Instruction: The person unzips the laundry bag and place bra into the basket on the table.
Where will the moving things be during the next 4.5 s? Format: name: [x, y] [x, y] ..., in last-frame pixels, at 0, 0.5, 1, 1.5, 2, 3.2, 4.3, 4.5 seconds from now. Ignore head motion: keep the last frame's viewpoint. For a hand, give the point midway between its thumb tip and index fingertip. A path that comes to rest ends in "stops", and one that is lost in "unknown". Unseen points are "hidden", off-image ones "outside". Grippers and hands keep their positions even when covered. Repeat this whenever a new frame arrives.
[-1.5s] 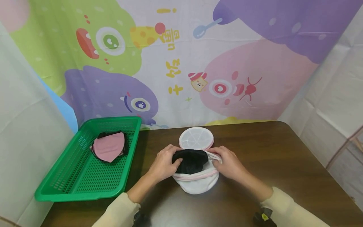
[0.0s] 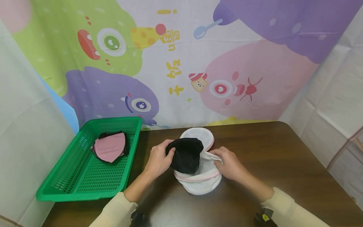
black bra: [185, 154] [183, 152] [181, 150] [179, 149] [176, 147] [162, 143] [149, 140] [144, 139]
left hand: [174, 144] [172, 142] [170, 141] [167, 140] [165, 138] [151, 136] [139, 135] [135, 135]

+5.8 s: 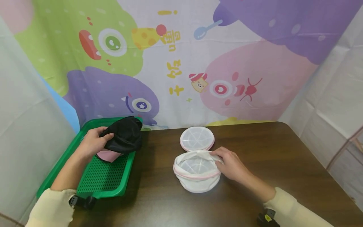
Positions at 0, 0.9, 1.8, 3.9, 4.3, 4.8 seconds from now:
black bra: [123, 134] [116, 134] [109, 133] [109, 139] stops
left hand: [115, 131] [106, 130] [100, 131] [99, 138] stops

